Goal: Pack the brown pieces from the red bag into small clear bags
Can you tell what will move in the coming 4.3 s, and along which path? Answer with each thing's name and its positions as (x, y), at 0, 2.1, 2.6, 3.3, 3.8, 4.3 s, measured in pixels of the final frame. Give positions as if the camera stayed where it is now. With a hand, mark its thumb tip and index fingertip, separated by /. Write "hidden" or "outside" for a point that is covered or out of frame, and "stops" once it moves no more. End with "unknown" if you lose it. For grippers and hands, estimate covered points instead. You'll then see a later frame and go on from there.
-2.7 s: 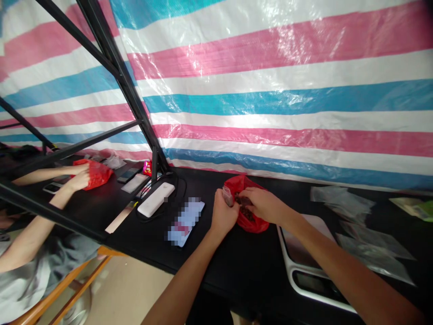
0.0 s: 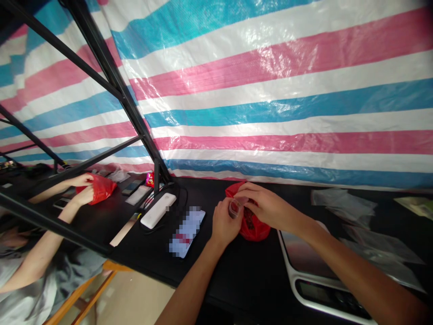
small clear bag of brown pieces: (233, 209) (311, 239) (311, 239) (287, 237) (238, 207) (234, 205)
left hand: (241, 207)/(237, 205) (239, 207)/(240, 196) (237, 207)/(241, 198) (243, 212)/(243, 201) (236, 200)/(238, 199) (238, 208)/(236, 196)
right hand: (246, 200)/(234, 203) (310, 208)/(295, 210) unknown

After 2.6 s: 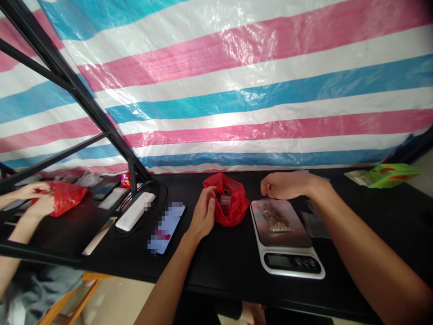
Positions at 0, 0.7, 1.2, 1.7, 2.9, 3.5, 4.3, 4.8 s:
small clear bag of brown pieces: (277, 218) (256, 219) (213, 198) (212, 196) (212, 200) (212, 201) (267, 216) (262, 213)
left hand: (212, 198)/(216, 189) (217, 202)/(218, 191) (211, 191)/(214, 190) (216, 198)/(213, 188) (212, 205)/(217, 192) (214, 204)/(218, 190) (210, 198)/(215, 188) (221, 203)/(222, 195)

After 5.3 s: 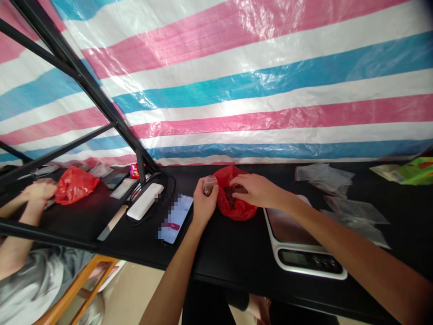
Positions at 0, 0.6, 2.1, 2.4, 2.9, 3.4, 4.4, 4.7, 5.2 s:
small clear bag of brown pieces: (208, 187) (211, 189) (223, 197) (234, 187) (288, 215) (288, 215) (247, 197) (222, 186) (221, 188)
left hand: (218, 184)/(215, 181) (219, 186)/(218, 184) (236, 197)/(225, 184) (238, 200)/(221, 177) (217, 186)/(217, 179) (213, 186)/(216, 183) (226, 189)/(227, 187) (225, 185)/(228, 182) (224, 194)/(220, 185)
right hand: (233, 194)/(229, 186) (233, 197)/(227, 194) (230, 193)/(221, 195) (241, 184)/(240, 188) (283, 194)/(283, 197) unknown

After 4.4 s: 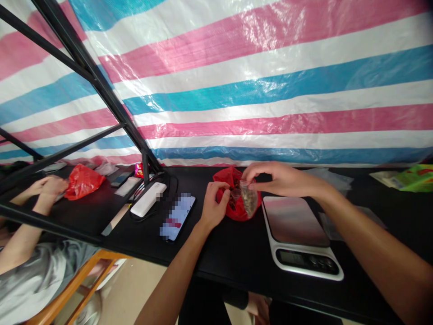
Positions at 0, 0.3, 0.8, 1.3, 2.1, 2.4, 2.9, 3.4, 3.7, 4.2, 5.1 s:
small clear bag of brown pieces: (248, 198) (224, 187) (223, 189) (227, 195) (225, 191) (273, 204) (299, 219) (299, 219) (299, 219) (262, 212) (219, 190)
left hand: (228, 190)/(229, 189) (227, 186)/(230, 184) (226, 195)/(222, 187) (226, 201)/(230, 195) (235, 197)/(231, 188) (228, 194)/(227, 181) (225, 191)/(227, 182) (225, 191)/(226, 184) (224, 189)/(226, 185) (228, 192)/(228, 188) (222, 185)/(223, 189)
right hand: (250, 189)/(248, 189) (232, 185)/(226, 180) (246, 195)/(235, 191) (251, 195)/(237, 191) (236, 189)/(230, 192) (274, 191)/(275, 196) (286, 189)/(277, 191) (290, 193)/(286, 194) (289, 198)/(280, 192) (265, 197)/(265, 200) (244, 200)/(231, 198)

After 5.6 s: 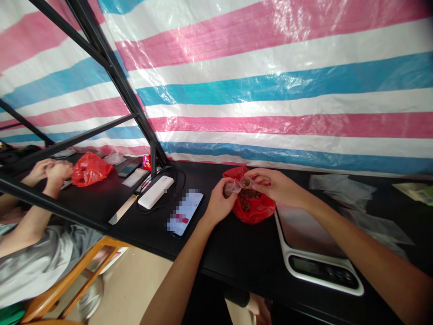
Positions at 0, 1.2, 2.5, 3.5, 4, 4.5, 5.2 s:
small clear bag of brown pieces: (230, 189) (242, 188) (310, 227) (247, 190) (233, 189) (237, 194) (233, 190)
small clear scoop cup: (246, 182) hidden (252, 195) (251, 192) (251, 191) (252, 192) (255, 193)
left hand: (237, 191)/(236, 182) (245, 195)/(241, 180) (235, 188)/(242, 183) (244, 194)/(245, 179) (237, 193)/(237, 181) (235, 199)/(241, 182) (237, 191)/(237, 177)
right hand: (250, 187)/(242, 180) (252, 186)/(250, 188) (314, 193)/(313, 198) (254, 185)/(254, 187) (252, 199)/(243, 185) unknown

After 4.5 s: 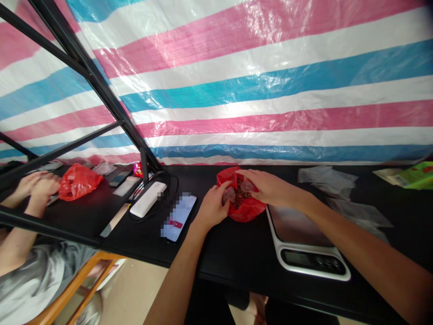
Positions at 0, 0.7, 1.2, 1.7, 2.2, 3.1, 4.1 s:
small clear bag of brown pieces: (229, 195) (224, 191) (217, 188) (210, 185) (202, 182) (221, 188) (300, 200)

